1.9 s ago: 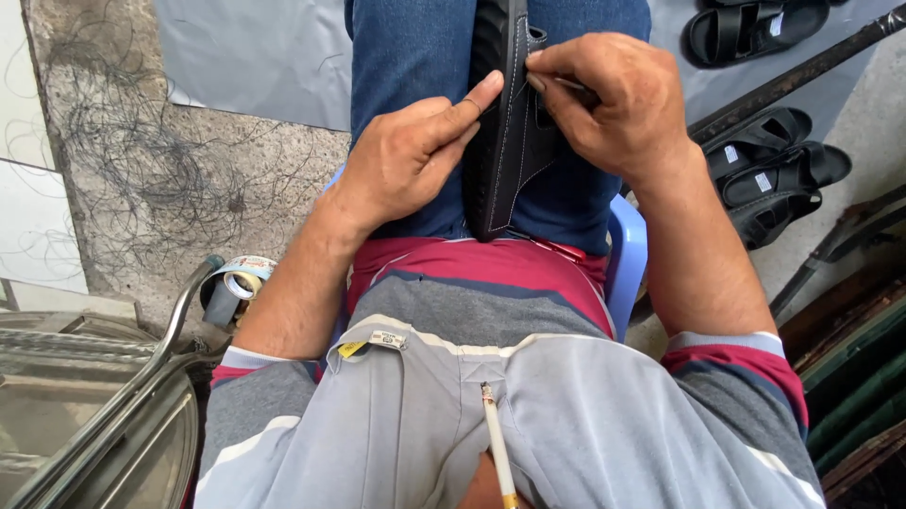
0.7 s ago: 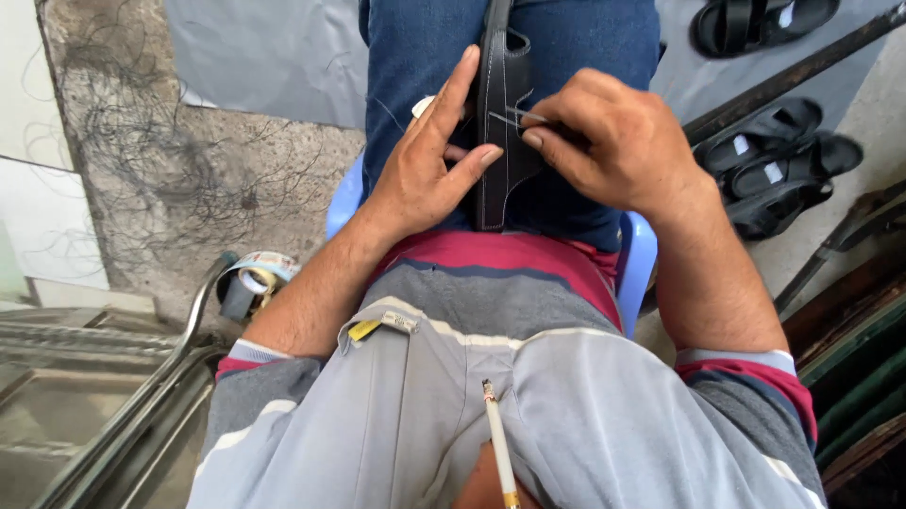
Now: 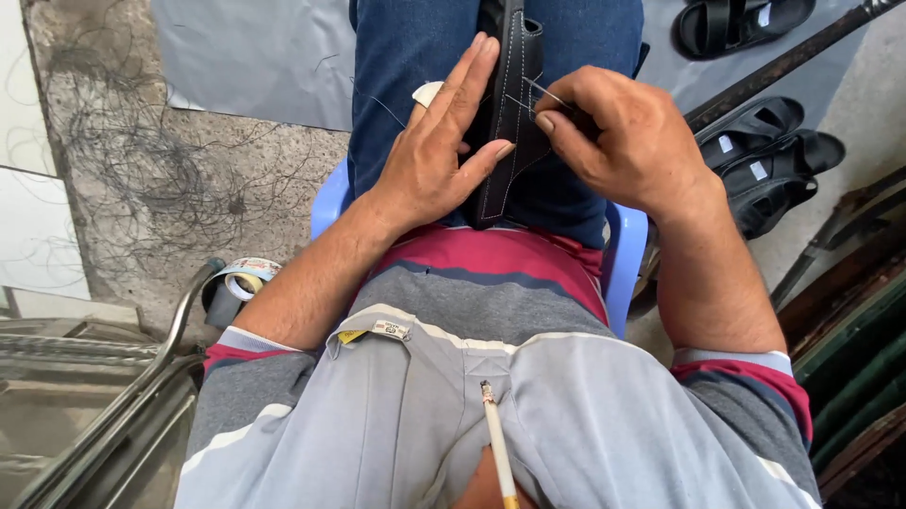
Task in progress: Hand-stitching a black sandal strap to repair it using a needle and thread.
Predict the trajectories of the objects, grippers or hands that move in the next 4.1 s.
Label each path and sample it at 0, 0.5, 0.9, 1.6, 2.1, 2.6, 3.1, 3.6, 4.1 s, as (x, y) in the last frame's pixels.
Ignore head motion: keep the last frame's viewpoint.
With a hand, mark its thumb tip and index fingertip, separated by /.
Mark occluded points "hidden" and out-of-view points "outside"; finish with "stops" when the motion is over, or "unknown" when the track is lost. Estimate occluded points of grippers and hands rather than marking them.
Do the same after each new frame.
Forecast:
black sandal with white stitching: (511, 113) (512, 92) (513, 94) (513, 99) (518, 100) (516, 101) (518, 102) (519, 106) (514, 110)
stitching awl with hooked needle: (559, 102) (566, 109) (564, 135) (578, 44) (546, 92) (539, 98) (599, 91) (663, 83) (731, 75)
thin sewing thread: (521, 102) (521, 101) (516, 120) (539, 69) (561, 54) (557, 59) (555, 85) (580, 99) (583, 91)
left hand: (507, 147)/(487, 48) (510, 146)/(494, 41) (511, 140)/(496, 42) (512, 145)/(497, 41) (513, 142)/(499, 39) (514, 140)/(497, 40) (514, 141)/(498, 43) (515, 144)/(499, 47) (457, 176)/(471, 172)
right hand: (547, 115)/(550, 112) (559, 120)/(536, 103) (554, 138)/(527, 144) (514, 77)/(554, 1) (573, 104)/(549, 73) (563, 112)/(544, 93) (631, 108)/(630, 76) (780, 90)/(828, 24) (696, 67)/(696, 54)

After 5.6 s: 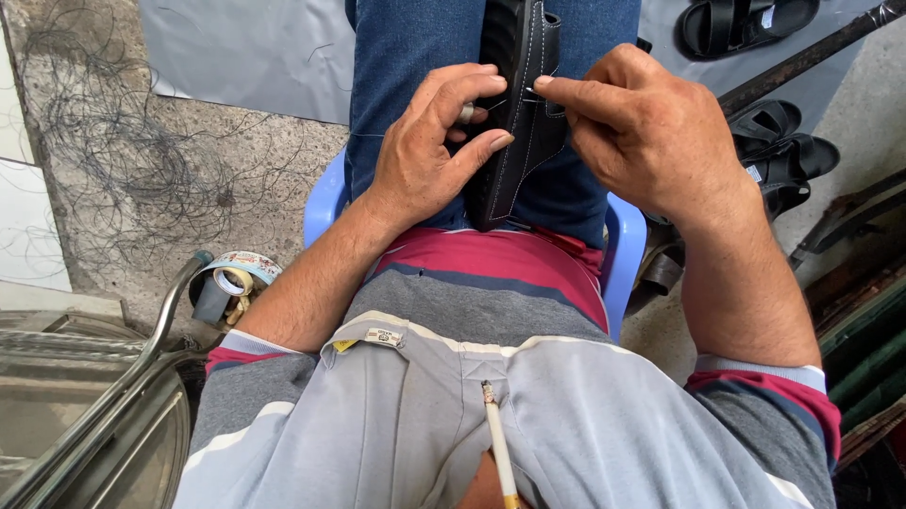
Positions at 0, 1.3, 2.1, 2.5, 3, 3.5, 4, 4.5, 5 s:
black sandal with white stitching: (514, 113) (522, 115) (523, 94) (534, 99) (511, 107) (517, 108) (514, 109) (510, 116) (520, 115)
stitching awl with hooked needle: (545, 96) (544, 95) (542, 89) (560, 85) (522, 83) (518, 88) (520, 87) (552, 92) (587, 98)
thin sewing thread: (529, 100) (529, 100) (529, 100) (508, 109) (482, 119) (498, 103) (495, 107) (529, 107) (566, 107)
left hand: (505, 138)/(499, 89) (509, 137)/(507, 104) (511, 140)/(496, 105) (534, 142)/(522, 104) (433, 143)/(442, 137) (477, 102)/(468, 59) (460, 92)/(477, 5) (472, 106)/(536, 31) (533, 100)/(539, 89)
right hand: (581, 115)/(541, 81) (579, 104)/(543, 78) (558, 84)/(537, 85) (562, 77)/(559, 78) (562, 89)/(533, 70) (540, 107)/(528, 76) (556, 98)/(533, 68) (592, 114)/(536, 76) (629, 105)/(593, 56)

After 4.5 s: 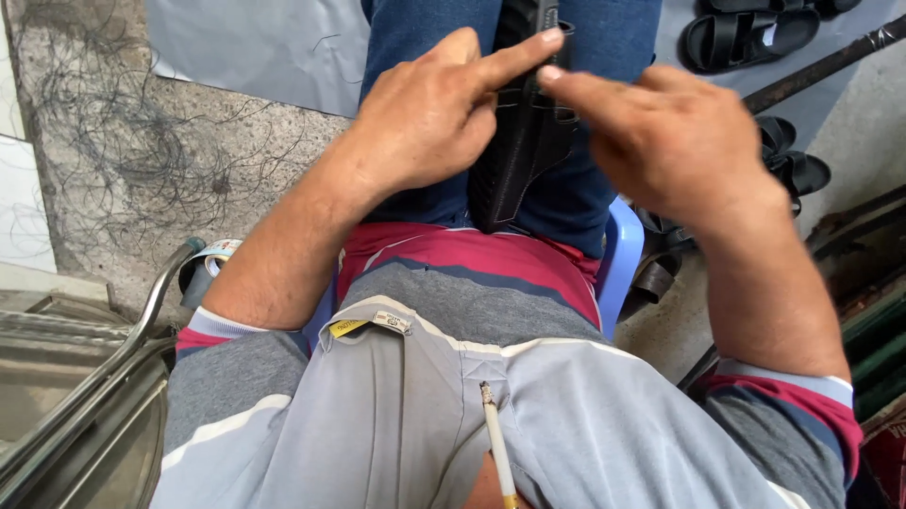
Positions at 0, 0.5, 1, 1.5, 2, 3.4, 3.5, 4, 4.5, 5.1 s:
black sandal with white stitching: (521, 116) (533, 115) (526, 114) (523, 110) (528, 110) (522, 113) (520, 116) (525, 113) (523, 118) (505, 90)
stitching awl with hooked needle: (565, 94) (600, 102) (555, 91) (611, 129) (615, 95) (589, 109) (587, 110) (621, 153) (582, 150) (586, 112)
thin sewing thread: (541, 107) (579, 109) (534, 110) (538, 124) (542, 118) (542, 85) (542, 89) (546, 110) (532, 110) (532, 110)
left hand: (485, 103)/(554, 33) (547, 101)/(554, 89) (513, 130)/(513, 119) (516, 137)/(517, 128) (508, 137)/(513, 134) (497, 122)/(514, 72) (488, 124)/(512, 76) (409, 98)/(430, 124) (504, 164)/(493, 50) (487, 129)/(477, 28)
right hand: (603, 119)/(550, 77) (640, 111)/(609, 60) (551, 100)/(555, 91) (562, 150)/(567, 155) (580, 99)/(595, 49) (552, 81)/(554, 78) (551, 77)/(554, 77) (571, 141)/(574, 136) (541, 150)/(556, 96) (533, 109)/(535, 64)

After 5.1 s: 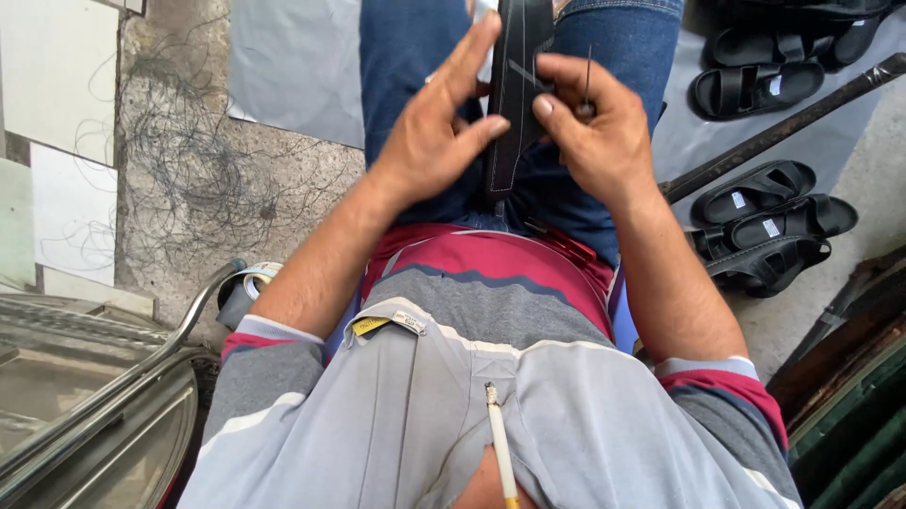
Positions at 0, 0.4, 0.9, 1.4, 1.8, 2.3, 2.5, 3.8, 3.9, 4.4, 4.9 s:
black sandal with white stitching: (515, 85) (531, 109) (533, 89) (533, 88) (532, 89) (534, 91) (538, 94) (533, 92) (531, 90) (538, 93) (533, 100)
stitching awl with hooked needle: (586, 102) (582, 144) (554, 84) (548, 88) (553, 82) (556, 84) (563, 88) (545, 75) (541, 73) (544, 77) (566, 77)
thin sewing thread: (525, 73) (525, 73) (525, 73) (525, 73) (525, 73) (525, 73) (525, 73) (505, 73) (499, 85) (520, 61) (542, 65)
left hand: (501, 121)/(491, 27) (512, 158)/(510, 92) (518, 108)/(517, 50) (518, 108)/(522, 52) (520, 105)/(523, 50) (522, 106)/(524, 45) (534, 115)/(539, 29) (496, 107)/(499, 93) (474, 119)/(480, 113) (518, 85)/(522, 66) (494, 94)/(553, 25)
right hand: (540, 100)/(541, 64) (549, 142)/(546, 113) (590, 101)/(553, 74) (589, 100)/(547, 76) (594, 96)/(546, 71) (589, 98)/(551, 72) (593, 102)/(557, 74) (573, 79)/(551, 67) (567, 70)/(545, 54) (570, 84)/(552, 49) (574, 88)/(545, 54)

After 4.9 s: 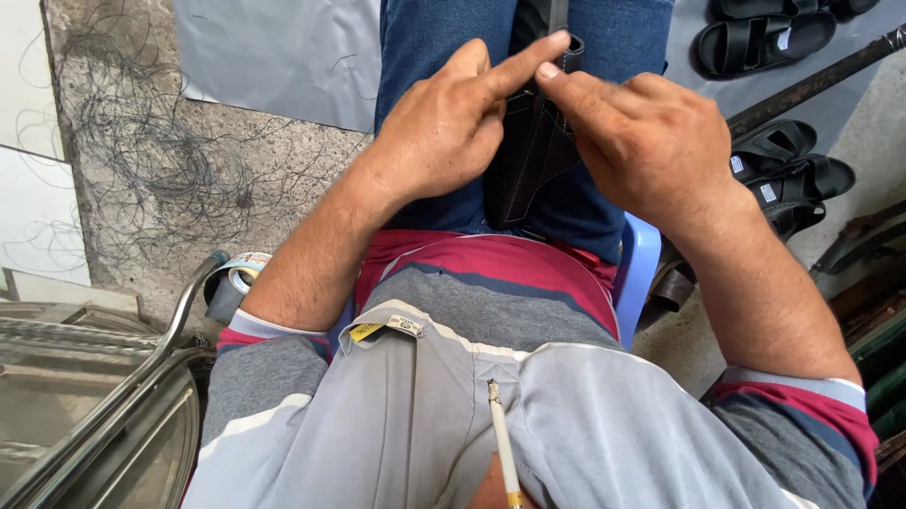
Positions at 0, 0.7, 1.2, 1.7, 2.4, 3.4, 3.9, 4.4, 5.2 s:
stitching awl with hooked needle: (572, 97) (614, 102) (585, 126) (631, 142) (609, 117) (613, 125) (590, 106) (566, 88) (574, 95)
thin sewing thread: (552, 109) (591, 118) (555, 118) (560, 130) (560, 122) (558, 98) (568, 104) (557, 115) (557, 115)
left hand: (489, 109)/(557, 36) (560, 109)/(565, 95) (527, 137)/(533, 130) (530, 138)/(536, 136) (487, 130)/(504, 95) (508, 121)/(534, 77) (368, 45)/(368, 31) (531, 115)/(543, 38) (548, 120)/(555, 33)
right hand: (579, 105)/(547, 69) (651, 117)/(620, 66) (564, 123)/(567, 124) (580, 162)/(591, 164) (564, 98)/(574, 86) (569, 99)/(567, 91) (653, 121)/(643, 60) (608, 91)/(568, 74) (600, 102)/(572, 84)

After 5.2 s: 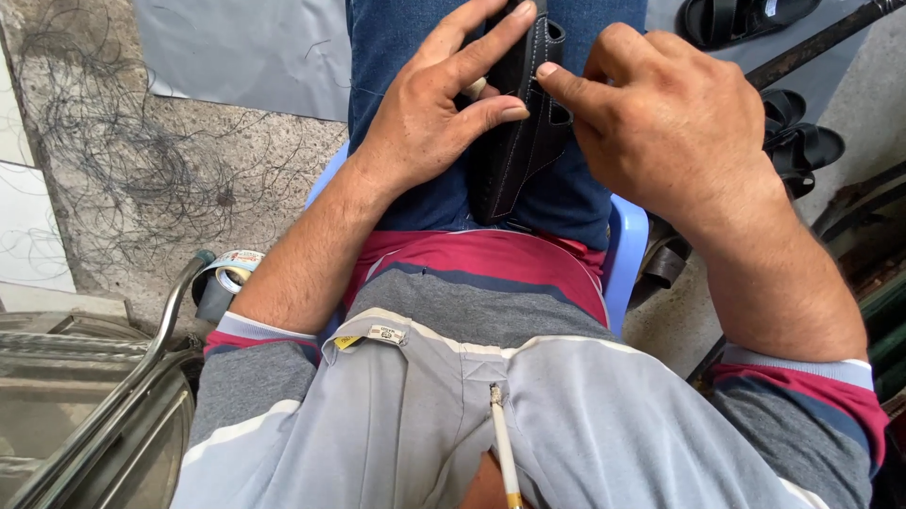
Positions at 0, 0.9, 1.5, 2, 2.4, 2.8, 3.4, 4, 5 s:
stitching awl with hooked needle: (549, 82) (546, 87) (547, 76) (545, 76) (549, 84) (570, 98) (548, 92) (545, 97) (573, 89)
thin sewing thread: (529, 108) (529, 108) (529, 108) (529, 108) (529, 108) (529, 108) (529, 108) (529, 108) (494, 118)
left hand: (523, 109)/(525, 16) (530, 112)/(528, 27) (537, 123)/(525, 12) (527, 122)/(525, 20) (524, 128)/(524, 31) (521, 137)/(517, 31) (515, 133)/(518, 37) (525, 137)/(523, 44) (516, 134)/(506, 77)
right hand: (576, 88)/(546, 70) (553, 71)/(542, 77) (565, 93)/(545, 64) (577, 101)/(536, 68) (585, 108)/(541, 76) (600, 125)/(574, 93) (602, 101)/(556, 86) (592, 90)/(545, 93) (584, 87)/(574, 80)

